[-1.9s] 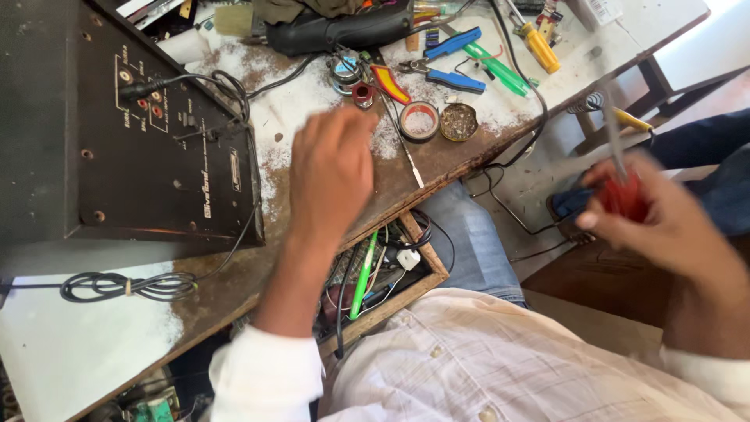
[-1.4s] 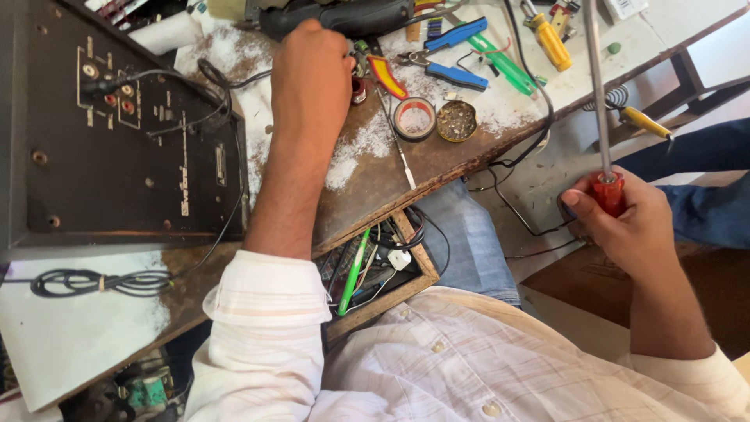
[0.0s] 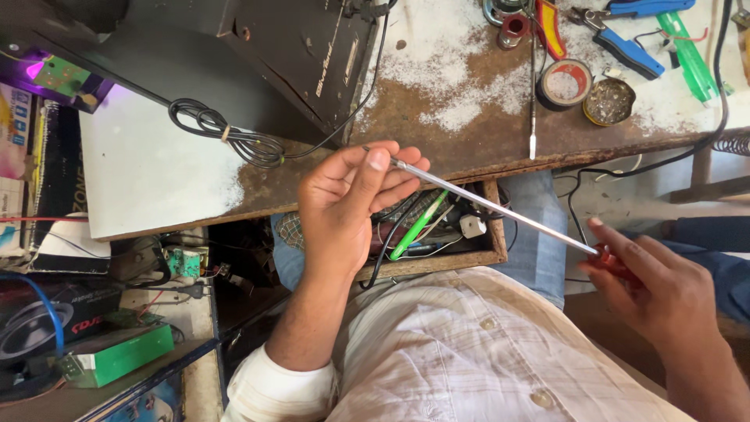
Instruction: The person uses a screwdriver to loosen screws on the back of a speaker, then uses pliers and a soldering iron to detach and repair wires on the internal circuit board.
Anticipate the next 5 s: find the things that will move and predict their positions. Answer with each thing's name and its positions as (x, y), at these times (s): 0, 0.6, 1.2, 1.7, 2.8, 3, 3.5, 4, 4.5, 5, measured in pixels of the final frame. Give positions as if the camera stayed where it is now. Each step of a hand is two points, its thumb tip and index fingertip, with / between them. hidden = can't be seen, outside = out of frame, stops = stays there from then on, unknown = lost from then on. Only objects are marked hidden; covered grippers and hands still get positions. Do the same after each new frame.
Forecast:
long red-handled screwdriver: (555, 234) (561, 199) (577, 164) (603, 171) (580, 161) (572, 169) (584, 166) (572, 161) (571, 171) (573, 173)
small dark screw: (389, 159) (320, 103) (310, 91) (329, 89) (329, 83) (331, 87) (337, 83) (330, 83) stops
left hand: (378, 155)/(395, 148) (343, 125)/(351, 93) (383, 126)/(392, 89) (456, 117)/(460, 119) (446, 128)/(461, 118) (442, 129)/(457, 121) (443, 126)/(464, 118) stops
right hand: (587, 265)/(593, 219) (626, 234)/(647, 205) (640, 201)/(648, 168) (713, 205)/(672, 201) outside/(709, 219) outside/(711, 231) outside/(723, 243) outside/(725, 248) outside/(719, 249) outside/(713, 247)

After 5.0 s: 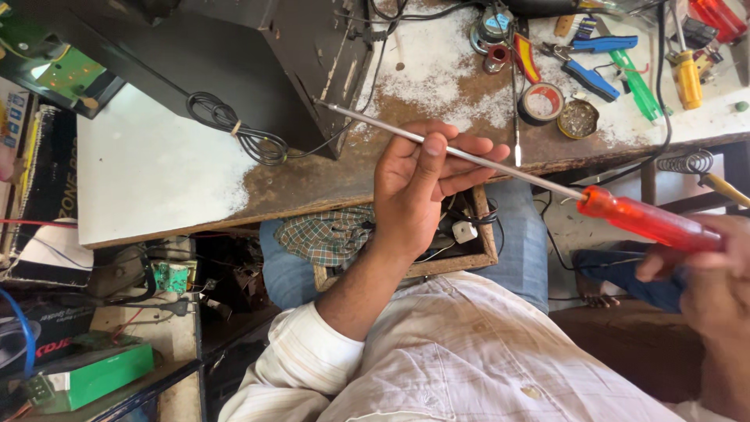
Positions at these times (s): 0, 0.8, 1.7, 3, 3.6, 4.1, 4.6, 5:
long red-handled screwdriver: (545, 184) (540, 184) (529, 198) outside (747, 191) (582, 200) (581, 199) (584, 155)
small dark screw: hidden hidden hidden hidden hidden (451, 32) (439, 39) outside
left hand: (433, 142)/(452, 134) (428, 142)/(447, 133) (429, 146)/(443, 135) (482, 26)/(487, 2) outside (434, 19)/(462, 16) (420, 30)/(443, 31) (331, 31)/outside
right hand: (716, 253)/(664, 250) (704, 255)/(665, 226) (621, 260)/(632, 225) (711, 247)/(722, 242) (694, 254)/(686, 243) (599, 265)/(620, 234) (604, 257)/(627, 227) (629, 202)/(684, 187)

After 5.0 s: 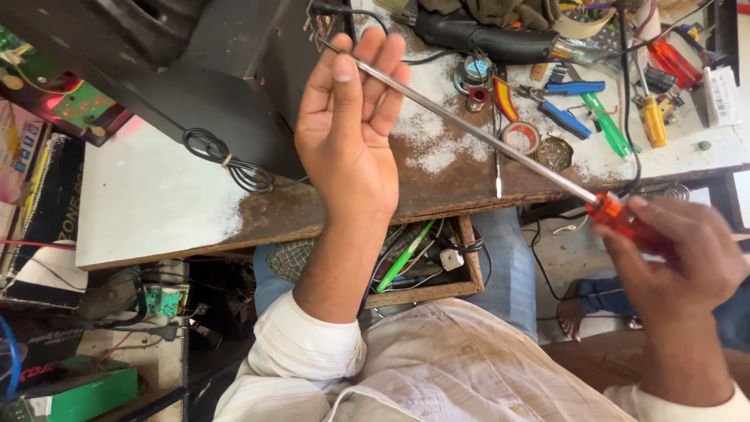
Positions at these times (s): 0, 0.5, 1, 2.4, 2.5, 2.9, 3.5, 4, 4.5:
long red-handled screwdriver: (553, 177) (569, 137) (574, 133) (609, 110) (593, 127) (581, 124) (581, 129) (582, 135) (577, 152)
small dark screw: (325, 43) (298, 37) (300, 31) (306, 26) (297, 26) (290, 29) (298, 26) stops
left hand: (341, 72)/(349, 47) (324, 68)/(314, 30) (320, 65)/(315, 28) (479, 82)/(487, 81) (471, 92)/(486, 74) (465, 85)/(483, 79) (460, 86)/(481, 89) (461, 89)/(488, 94) (461, 86)/(489, 93)
right hand: (600, 223)/(643, 208) (651, 191)/(693, 163) (651, 184)/(699, 155) (674, 140)/(666, 138) (679, 148)/(670, 144) (702, 172)/(689, 162) (692, 165)/(684, 156) (719, 190)/(705, 172) outside/(738, 191)

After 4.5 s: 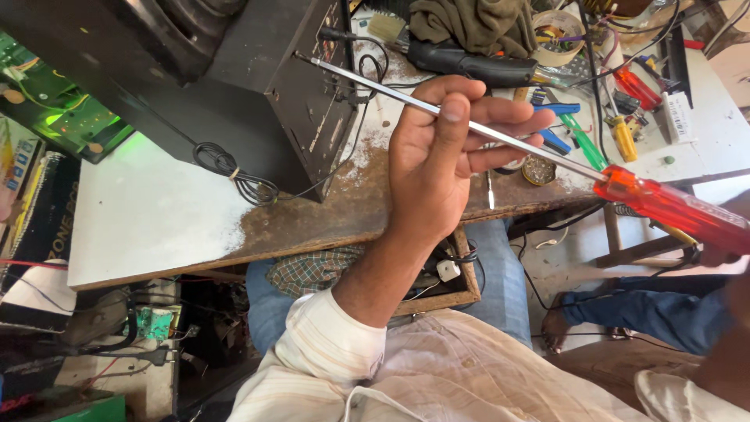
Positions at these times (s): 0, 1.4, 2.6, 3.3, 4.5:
long red-handled screwdriver: (559, 161) (553, 143) (554, 141) outside (552, 211)
small dark screw: (296, 54) (284, 61) (279, 57) (274, 70) hidden
left hand: (454, 102)/(479, 108) (438, 106)/(464, 109) (440, 101)/(467, 102) (517, 108)/(511, 91) (441, 93)/(465, 97)
right hand: (722, 217)/(703, 194) (725, 224)/(708, 193) (737, 198)/(679, 163) outside (612, 270)/(599, 251)

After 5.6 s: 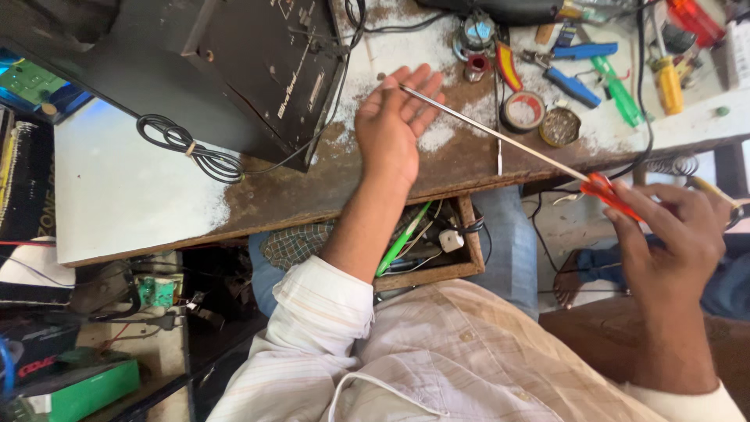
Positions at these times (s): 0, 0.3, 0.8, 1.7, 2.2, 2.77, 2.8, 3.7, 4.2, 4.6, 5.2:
long red-handled screwdriver: (555, 163) (509, 139) (505, 118) (511, 115) (508, 110) (506, 109) (506, 108) (504, 113) (495, 123) (487, 132) (493, 116)
small dark screw: (395, 83) (353, 66) (349, 58) (345, 60) (341, 57) (338, 55) (338, 56) (340, 57) (335, 56) (333, 56) (328, 56)
left hand: (389, 80)/(409, 73) (359, 68)/(364, 49) (373, 65)/(379, 41) (421, 69)/(422, 79) (420, 80)/(425, 66) (421, 78)/(422, 64) (421, 78)/(421, 64) (421, 79)/(422, 66) (416, 79)/(416, 65) stops
right hand: (612, 209)/(622, 191) (567, 186)/(571, 164) (575, 148)/(575, 126) (630, 159)/(621, 140) (635, 137)/(612, 152) (640, 130)/(607, 157) (637, 133)/(608, 157) (654, 125)/(612, 171) (629, 140)/(589, 161) (610, 139)/(570, 177) (594, 155)/(587, 140)

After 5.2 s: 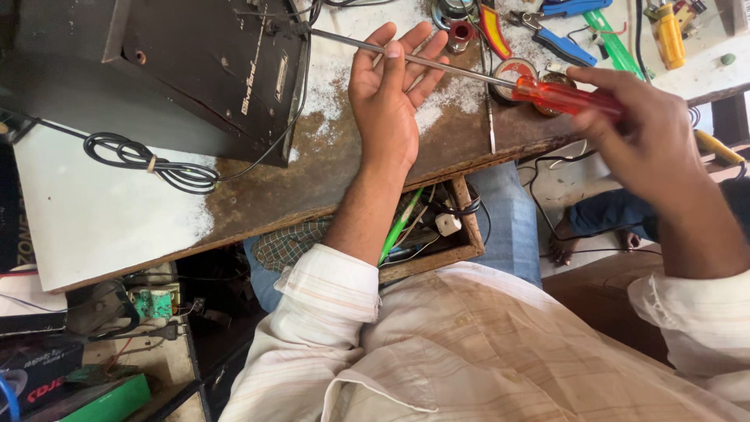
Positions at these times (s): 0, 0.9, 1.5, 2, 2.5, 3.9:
long red-handled screwdriver: (485, 77) (486, 70) (489, 70) (488, 73) (489, 75) (488, 60)
left hand: (395, 46)/(396, 28) (389, 49)/(391, 31) (391, 46)/(392, 26) (391, 47)/(389, 28) (393, 44)/(390, 29) (374, 44)/(375, 23)
right hand: (596, 110)/(588, 95) (581, 79)/(567, 84) (563, 112)/(555, 69) (559, 115)/(546, 73) (554, 111)/(552, 77) (521, 87)/(538, 58)

